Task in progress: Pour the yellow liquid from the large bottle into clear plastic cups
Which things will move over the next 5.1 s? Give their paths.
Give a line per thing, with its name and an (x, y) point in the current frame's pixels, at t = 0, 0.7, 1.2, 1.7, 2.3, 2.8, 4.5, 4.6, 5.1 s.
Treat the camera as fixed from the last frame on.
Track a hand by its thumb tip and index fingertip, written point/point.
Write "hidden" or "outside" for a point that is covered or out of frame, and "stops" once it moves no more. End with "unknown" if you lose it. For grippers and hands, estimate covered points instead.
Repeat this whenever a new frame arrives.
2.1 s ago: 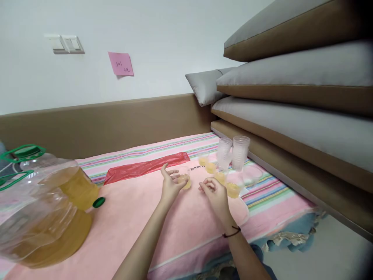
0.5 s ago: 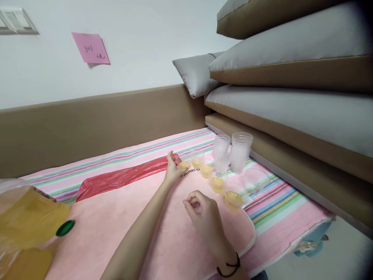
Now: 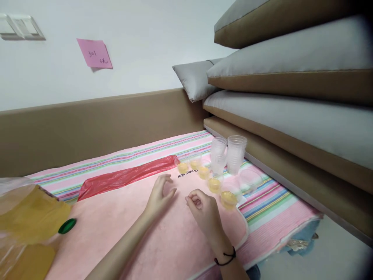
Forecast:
small clear plastic cup: (245, 184) (245, 184) (248, 186) (253, 186) (146, 258) (151, 254) (158, 249) stops
left hand: (175, 188)/(172, 182) (135, 264)/(142, 267) outside outside/(133, 276) outside/(118, 265) outside/(112, 269) outside outside unknown
right hand: (188, 198)/(189, 203) (270, 190)/(273, 188) (243, 183)/(253, 177) (235, 189)/(248, 175) outside/(149, 245) (146, 273)/(155, 238) outside/(61, 253) outside/(24, 265) outside

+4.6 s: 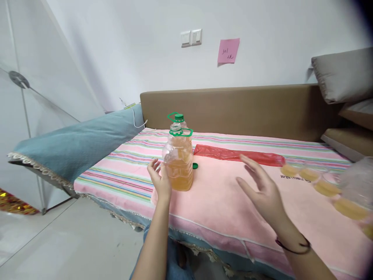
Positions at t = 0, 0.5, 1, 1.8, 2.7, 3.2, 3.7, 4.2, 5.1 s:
large uncapped bottle of yellow liquid: (178, 162) (179, 162) (178, 163) (245, 181) outside outside outside outside outside
right hand: (237, 177)/(239, 159) (178, 172)/(187, 153) (173, 170)/(182, 154) (240, 196)/(253, 158) outside outside outside outside outside

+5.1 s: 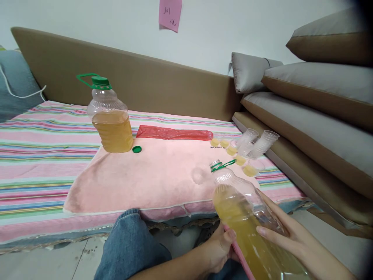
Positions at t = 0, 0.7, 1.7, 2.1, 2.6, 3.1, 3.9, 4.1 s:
left hand: (232, 234)/(245, 220) (232, 232)/(247, 220) (233, 234)/(251, 223) (231, 234)/(253, 225) (231, 234)/(252, 221) (232, 231)/(252, 221) (233, 229)/(258, 226) (233, 228)/(257, 226)
right hand: (257, 221)/(256, 190) (255, 219)/(253, 188) (254, 220)/(253, 190) (253, 220)/(251, 189) (251, 219)/(250, 189) stops

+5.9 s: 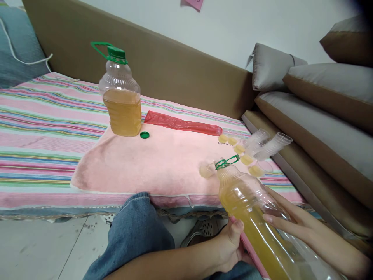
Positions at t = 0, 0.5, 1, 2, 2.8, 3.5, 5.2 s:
large uncapped bottle of yellow liquid: (263, 223) (263, 223) (263, 223) (262, 220) (261, 210) (158, 141) (109, 125)
left hand: (239, 220)/(258, 218) (239, 220)/(257, 217) (239, 219)/(259, 219) (239, 216)/(252, 214) (242, 232)/(235, 186) (98, 167)/(93, 170) (69, 188)/(75, 196)

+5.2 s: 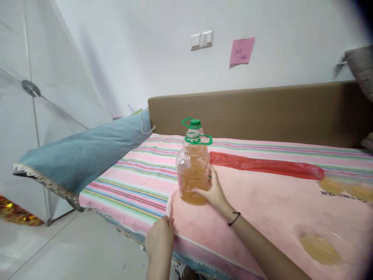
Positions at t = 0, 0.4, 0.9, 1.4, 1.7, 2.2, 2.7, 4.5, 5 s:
small clear plastic cup: (322, 247) (322, 247) (322, 247) (322, 247) (323, 233) (329, 234) (344, 226) (360, 188) (360, 188)
left hand: (168, 219)/(169, 227) (171, 218)/(171, 230) (172, 217)/(173, 225) (275, 254)/(262, 246) (325, 251)/(293, 201) (344, 251)/(295, 196) (361, 234)/(310, 189) outside/(338, 163) outside/(339, 164)
right hand: (192, 188)/(208, 161) (192, 187)/(208, 160) (294, 214)/(328, 176) (350, 266)/(338, 230) (350, 255)/(334, 225) (364, 256)/(344, 233) outside/(372, 224) unknown

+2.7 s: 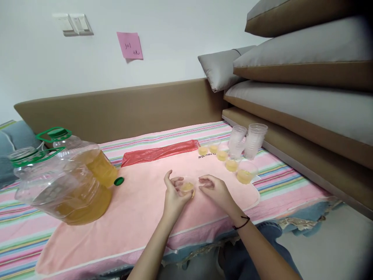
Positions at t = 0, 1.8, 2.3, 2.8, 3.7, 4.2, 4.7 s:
small clear plastic cup: (187, 188) (209, 155) stops
left hand: (192, 189)/(173, 171) (214, 157)/(198, 142) (214, 156)/(199, 142) (214, 161)/(199, 144) (177, 185)/(169, 198) (192, 157)/(189, 152) (201, 153)/(194, 142)

